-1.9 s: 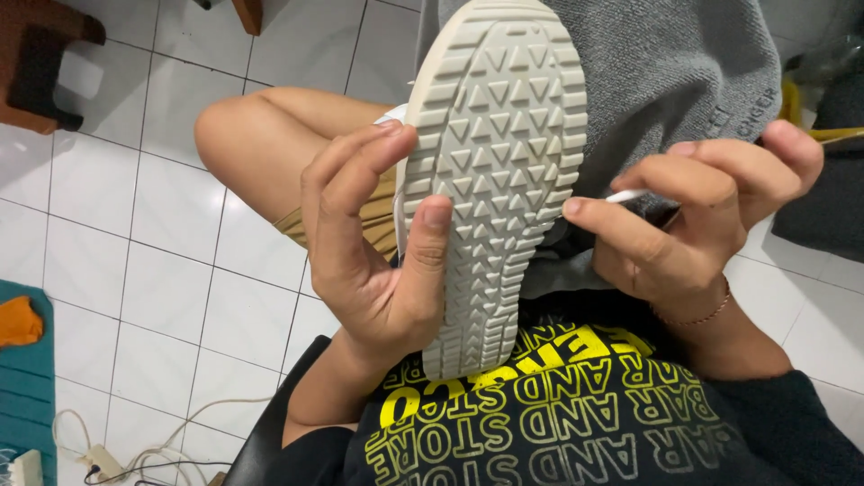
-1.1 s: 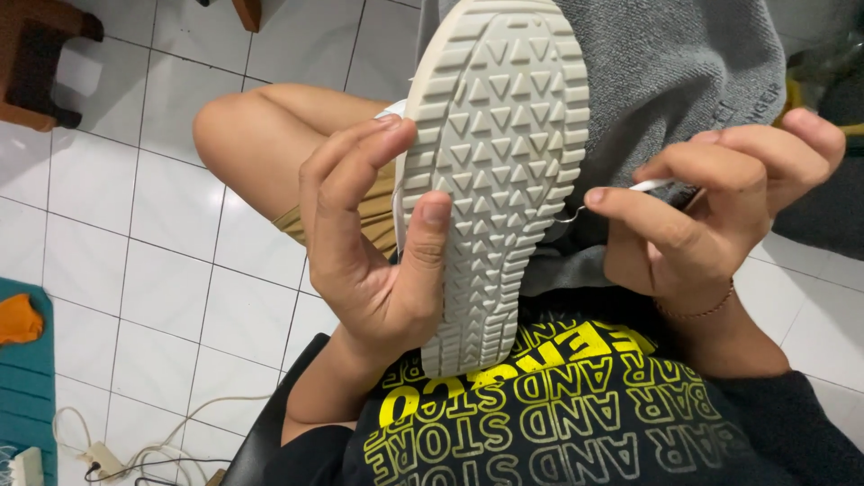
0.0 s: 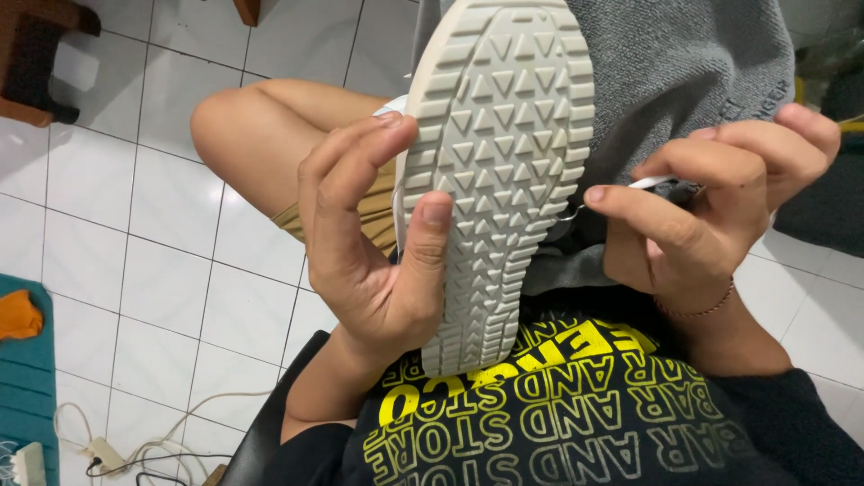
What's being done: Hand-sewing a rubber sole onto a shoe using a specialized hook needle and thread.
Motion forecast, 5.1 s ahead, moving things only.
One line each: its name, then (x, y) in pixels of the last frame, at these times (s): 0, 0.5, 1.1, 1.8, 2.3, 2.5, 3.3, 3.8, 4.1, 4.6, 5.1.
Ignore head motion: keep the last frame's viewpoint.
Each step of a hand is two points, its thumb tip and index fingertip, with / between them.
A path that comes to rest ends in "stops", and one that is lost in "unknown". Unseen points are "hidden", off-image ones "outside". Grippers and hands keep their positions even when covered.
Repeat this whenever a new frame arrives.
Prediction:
white-handled metal hook tool: (652, 181) (650, 185) (661, 181) (641, 193) (637, 191) (632, 194) (640, 194) (633, 199) (641, 197) (629, 201) (629, 199)
right hand: (639, 188)/(583, 195) (636, 190)/(580, 200) (658, 193)/(594, 198) (640, 189)/(567, 210) (637, 184)/(567, 210) (635, 195)/(564, 213) (614, 221)/(567, 210) (612, 198)/(558, 219) (619, 211)/(567, 210) (630, 183)/(562, 225) (627, 190)/(563, 221)

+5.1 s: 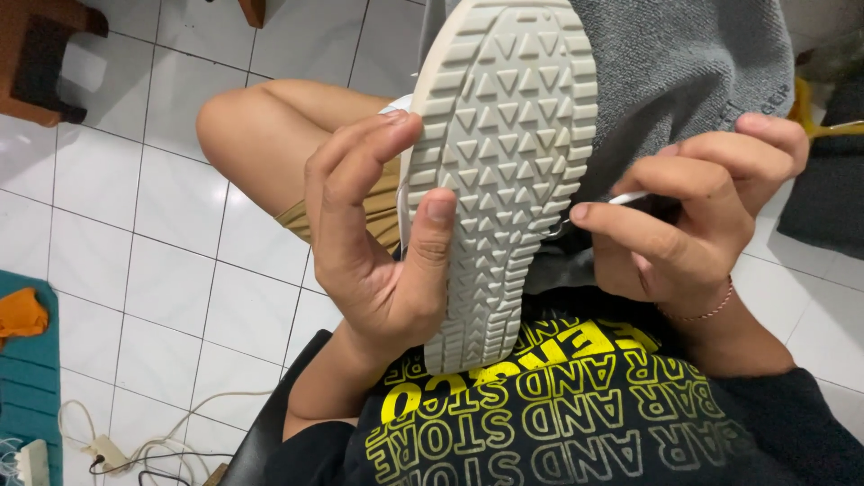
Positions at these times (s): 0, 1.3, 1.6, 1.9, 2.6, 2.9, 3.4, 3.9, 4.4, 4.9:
white-handled metal hook tool: (633, 197) (651, 195) (621, 209) (624, 205) (622, 215) (619, 217) (615, 219) (611, 221) (611, 220) (622, 217)
right hand: (631, 189)/(567, 219) (618, 192)/(587, 216) (625, 215)/(551, 234) (617, 209)/(558, 227) (620, 226)/(555, 238) (612, 222)/(556, 240) (608, 224)/(553, 242) (604, 231)/(550, 245) (607, 226)/(550, 243) (619, 225)/(557, 239)

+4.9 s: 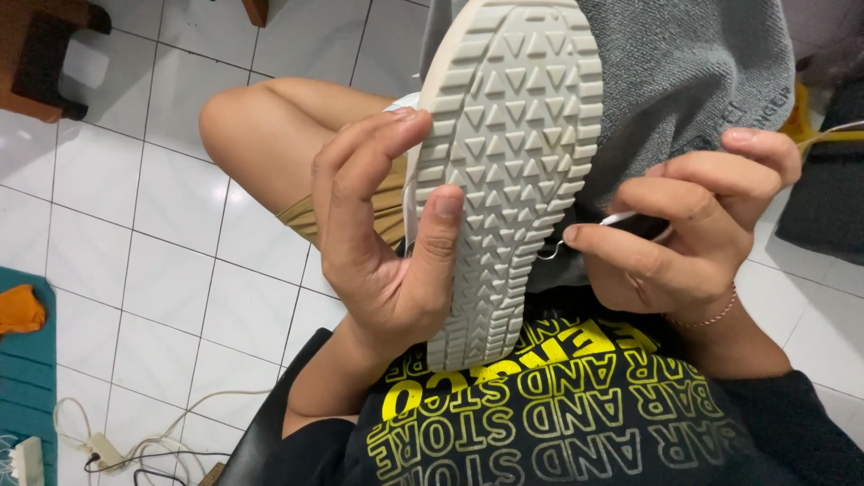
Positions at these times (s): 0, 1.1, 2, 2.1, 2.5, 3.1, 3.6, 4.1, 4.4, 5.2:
white-handled metal hook tool: (624, 216) (627, 219) (648, 181) (651, 177) (649, 175) (650, 173) (650, 173) (650, 171) (652, 168) (621, 139)
left hand: (441, 189)/(414, 130) (443, 188)/(413, 132) (440, 187)/(413, 129) (440, 187)/(414, 129) (439, 185)/(412, 127) (437, 187)/(411, 129) (439, 188)/(412, 131) (440, 187)/(413, 129) (422, 191)/(410, 129) (445, 205)/(439, 146)
right hand: (621, 224)/(559, 238) (634, 229)/(562, 240) (616, 188)/(600, 197) (617, 188)/(602, 192) (614, 189)/(599, 183) (613, 194)/(596, 183) (614, 191)/(595, 182) (616, 182)/(596, 179) (617, 176)/(601, 175) (628, 139)/(543, 170)

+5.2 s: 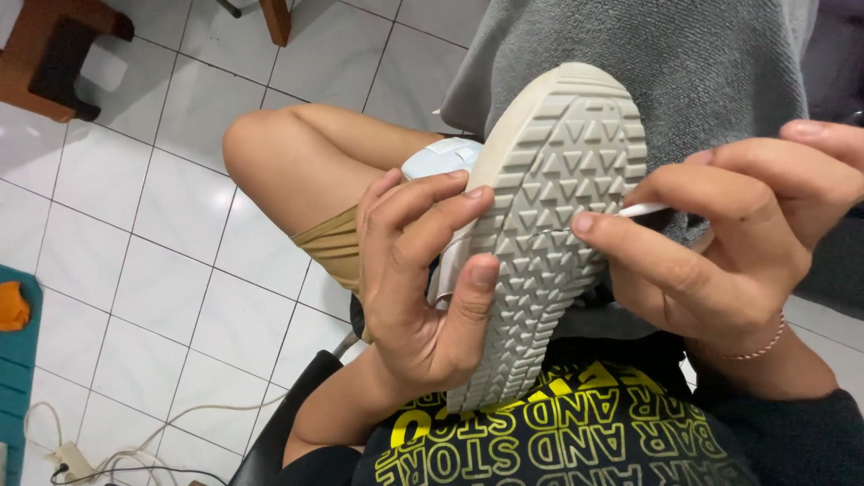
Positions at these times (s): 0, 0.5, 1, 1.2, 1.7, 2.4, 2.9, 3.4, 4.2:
right hand: (656, 210)/(570, 228) (652, 202)/(569, 219) (639, 216)/(561, 222) (638, 213)/(566, 220) (640, 218)/(569, 219) (644, 207)/(568, 222) (632, 214)/(570, 217) (634, 202)/(569, 214) (627, 208)/(572, 224)

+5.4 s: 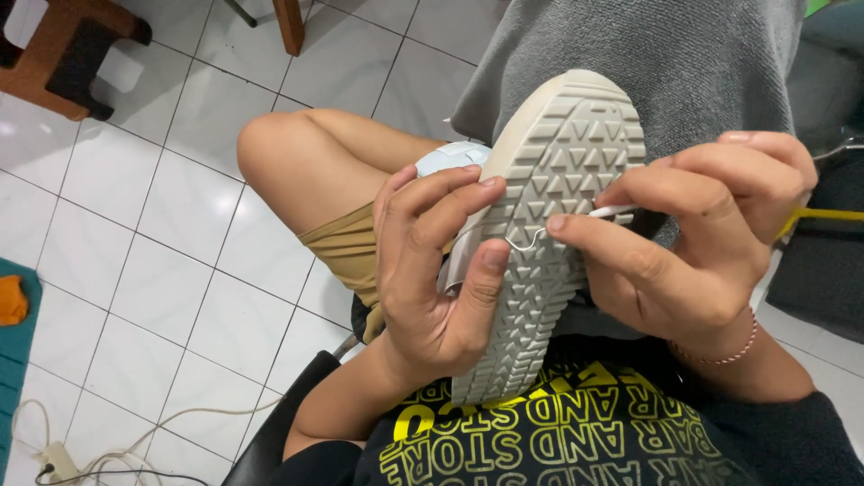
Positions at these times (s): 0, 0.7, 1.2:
white-handled metal hook tool: (621, 209) (651, 175) (649, 166)
right hand: (602, 229)/(546, 226) (639, 189)/(562, 194) (633, 179)/(555, 193)

